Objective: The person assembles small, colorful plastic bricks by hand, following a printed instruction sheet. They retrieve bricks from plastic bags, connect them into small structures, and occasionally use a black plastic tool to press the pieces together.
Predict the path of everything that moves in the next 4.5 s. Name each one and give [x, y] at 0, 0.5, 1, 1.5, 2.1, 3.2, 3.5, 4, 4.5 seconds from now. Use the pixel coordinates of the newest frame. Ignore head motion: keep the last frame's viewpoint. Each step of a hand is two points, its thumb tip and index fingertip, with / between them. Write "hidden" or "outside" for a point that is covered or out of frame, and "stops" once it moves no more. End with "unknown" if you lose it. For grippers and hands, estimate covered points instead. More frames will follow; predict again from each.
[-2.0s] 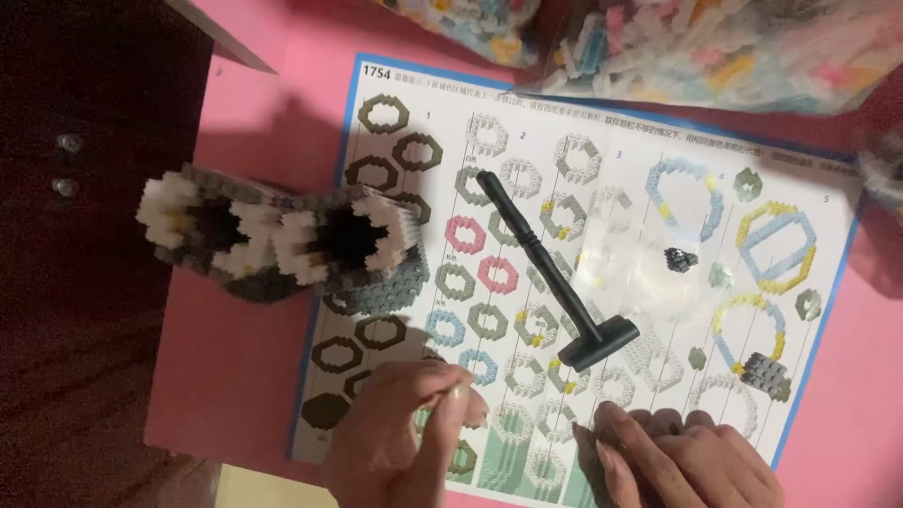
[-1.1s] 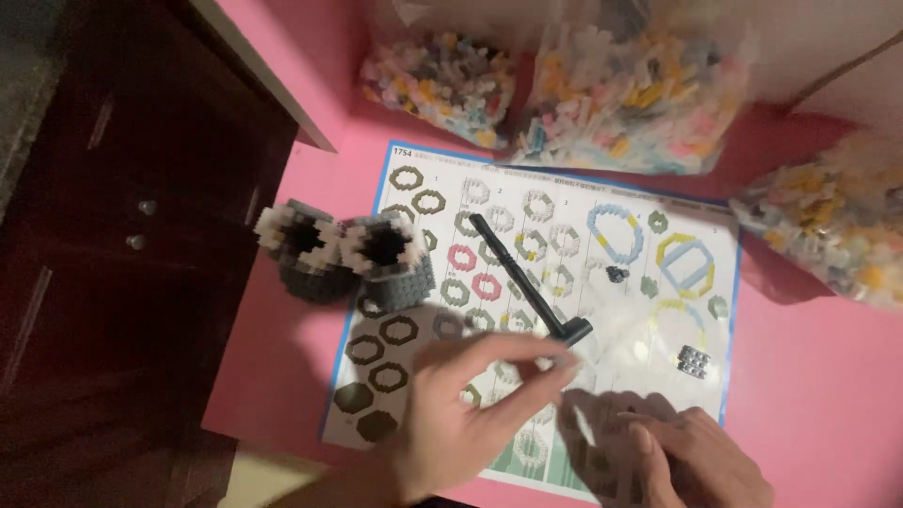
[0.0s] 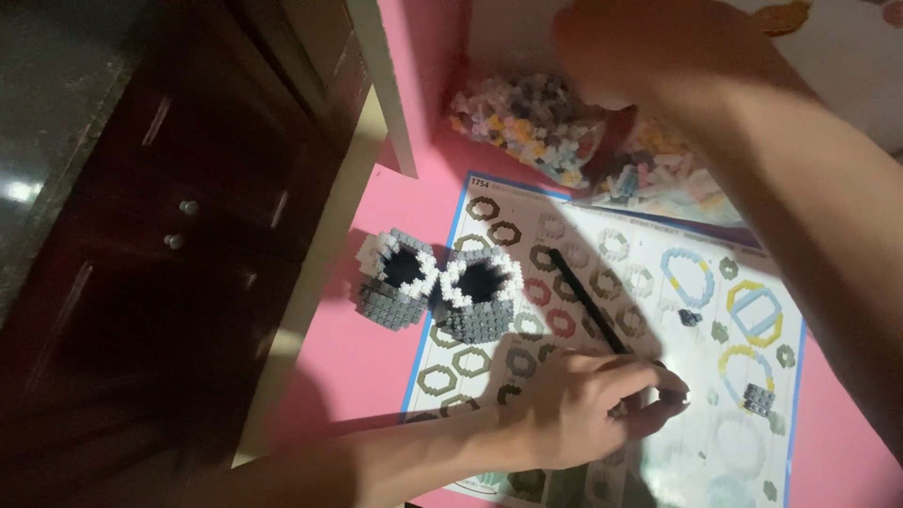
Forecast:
clear plastic bag of tiny multicolored bricks: [525, 124] [518, 130] [520, 116] [589, 229] [679, 376] [641, 406] [638, 413] [604, 406] [593, 419]
left hand: [680, 402]/[678, 393] [662, 400]/[670, 379] [634, 380]/[626, 377] [682, 377]/[632, 417] [587, 326]/[673, 300] [559, 388]/[577, 311] [564, 400]/[574, 322] [529, 392]/[530, 320] [516, 400]/[555, 359]
right hand: [517, 38]/[536, 75] [509, 97]/[574, 88] [591, 77]/[604, 72] unknown

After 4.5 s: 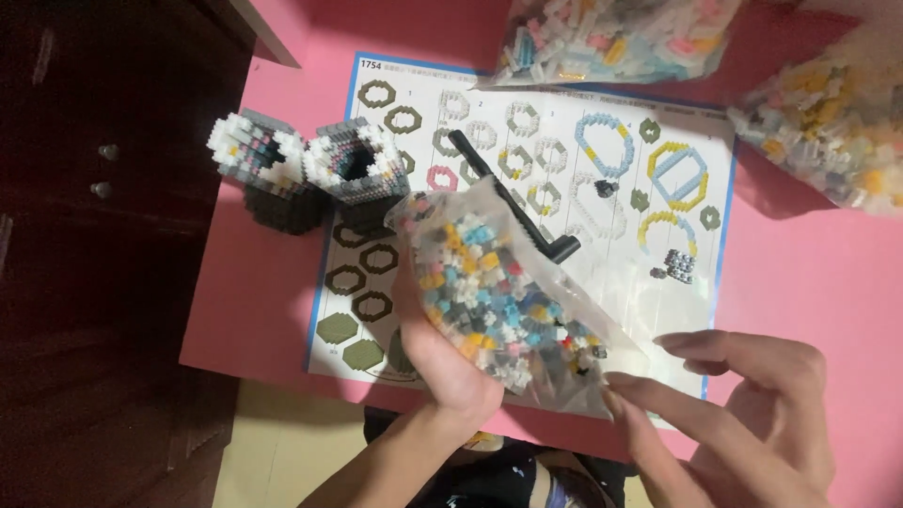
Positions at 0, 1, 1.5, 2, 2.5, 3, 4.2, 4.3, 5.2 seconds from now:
clear plastic bag of tiny multicolored bricks: [501, 294] [501, 279] [523, 275] [530, 287] [528, 297] [529, 295] [527, 278] [531, 278] [554, 299]
left hand: [403, 274]/[447, 231] [398, 243]/[456, 196] [425, 244]/[457, 184] [443, 262]/[446, 228] [436, 280]/[446, 224] [442, 297]/[441, 243] [431, 282]/[457, 234] [433, 280]/[444, 238] [483, 290]/[532, 251]
right hand: [615, 382]/[619, 380] [611, 339]/[627, 328] [574, 356]/[572, 332] [548, 332]/[553, 312] [530, 336]/[541, 316] [522, 343]/[552, 326] [656, 284]/[680, 259] [666, 285]/[690, 270] [556, 320]/[546, 288]

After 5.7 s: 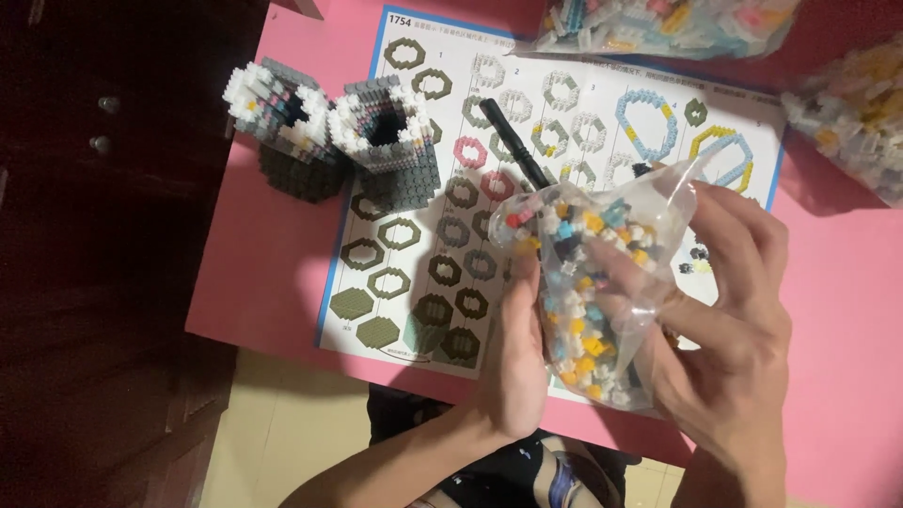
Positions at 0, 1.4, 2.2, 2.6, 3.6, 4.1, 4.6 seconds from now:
clear plastic bag of tiny multicolored bricks: [595, 286] [604, 281] [594, 244] [565, 180] outside outside outside
left hand: [520, 272]/[577, 238] [519, 285]/[581, 278] [483, 248]/[523, 228] [461, 186]/[593, 150] [428, 44]/[561, 22] [552, 177]/[546, 235] [567, 190]/[561, 264]
right hand: [605, 294]/[603, 246] [602, 310]/[631, 274] outside [598, 272]/[664, 270] outside outside outside

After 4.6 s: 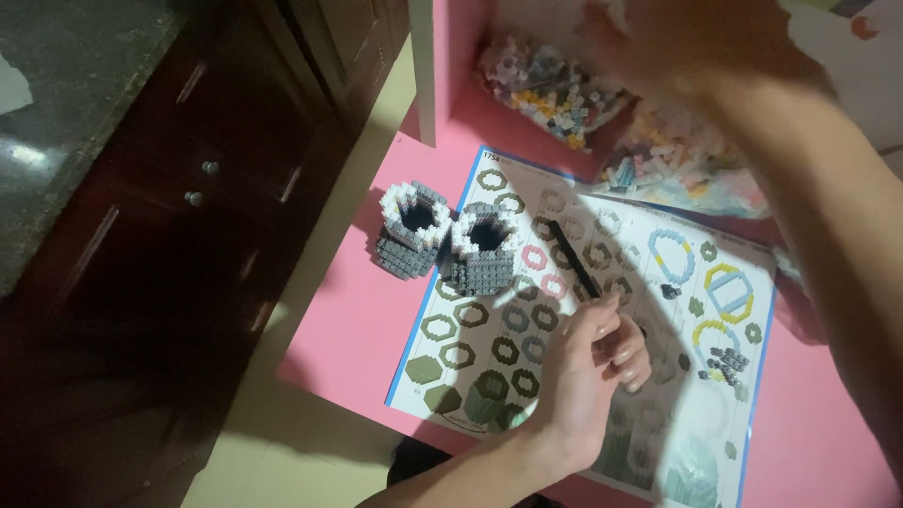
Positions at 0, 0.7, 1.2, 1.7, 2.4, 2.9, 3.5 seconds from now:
left hand: [614, 295]/[607, 349] [729, 272]/[677, 274] [701, 256]/[685, 236] [706, 335]/[708, 327] [710, 340]/[703, 347] [704, 302]/[703, 294] [688, 292]/[693, 292]
right hand: [594, 9]/outside [821, 268]/[828, 248] [741, 311]/[756, 298] [711, 338]/[712, 334] [698, 347]/[708, 336] [764, 338]/[773, 326] [771, 355]/[777, 329]

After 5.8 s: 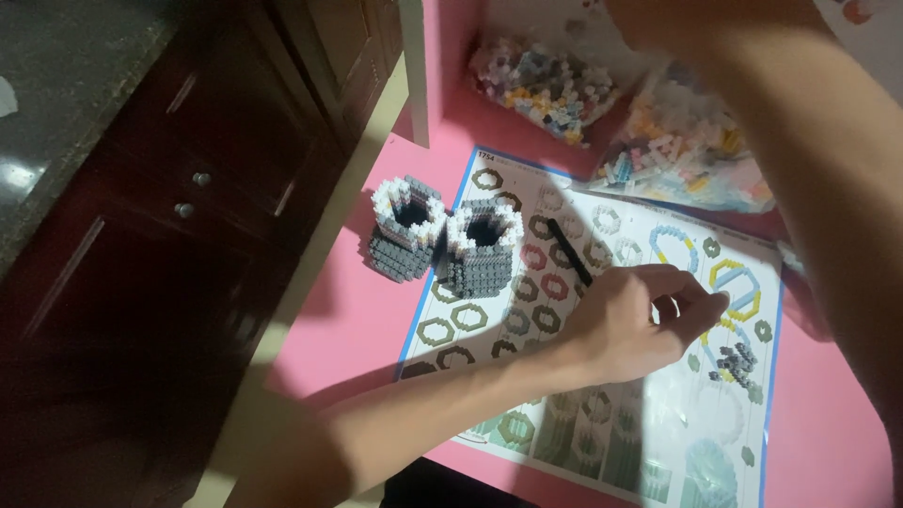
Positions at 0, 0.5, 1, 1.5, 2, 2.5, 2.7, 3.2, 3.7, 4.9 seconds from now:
small gray brick strip: [651, 281] [651, 281] [651, 281] [651, 281] [651, 281] [665, 286] [683, 287] [708, 294] [731, 328] [734, 364]
left hand: [723, 307]/[709, 328] [729, 313]/[711, 333] [705, 283]/[700, 282] [659, 289]/[655, 281] [668, 299]/[672, 277] [668, 280]/[669, 288] [695, 295]/[702, 287] [719, 306]/[726, 296] [759, 352]/[744, 331] [760, 378]/[759, 373]

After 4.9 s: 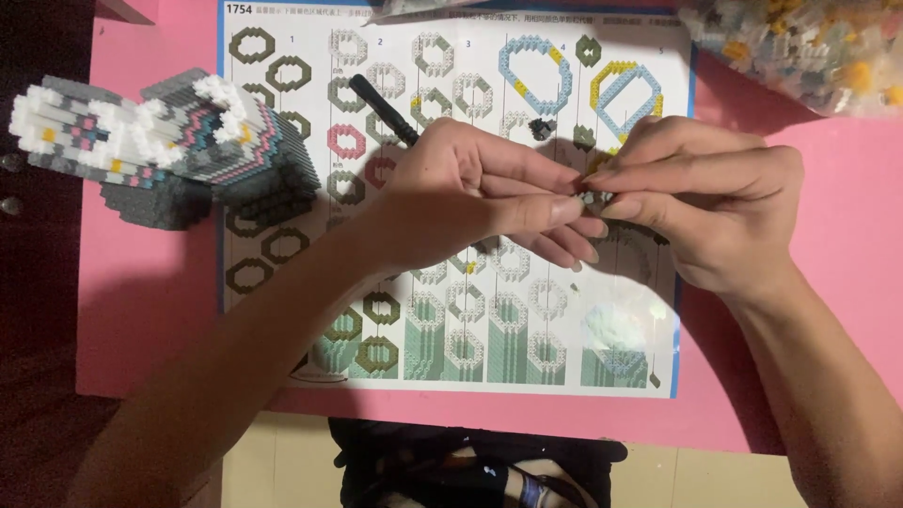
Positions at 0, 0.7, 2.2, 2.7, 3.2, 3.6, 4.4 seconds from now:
small gray brick strip: [590, 200] [593, 214] [589, 218] [581, 217] [569, 217] [584, 213] [579, 204]
left hand: [576, 217]/[601, 206] [563, 230]/[593, 216] [557, 231]/[579, 222] [561, 230]/[576, 227] [562, 235]/[575, 226] [570, 236]/[588, 217] [554, 193]/[611, 130]
right hand: [602, 207]/[603, 181] [607, 221]/[608, 193] [610, 224]/[604, 196] [603, 224]/[599, 198] [588, 225]/[578, 208] [604, 229]/[602, 185] [592, 209]/[592, 196]

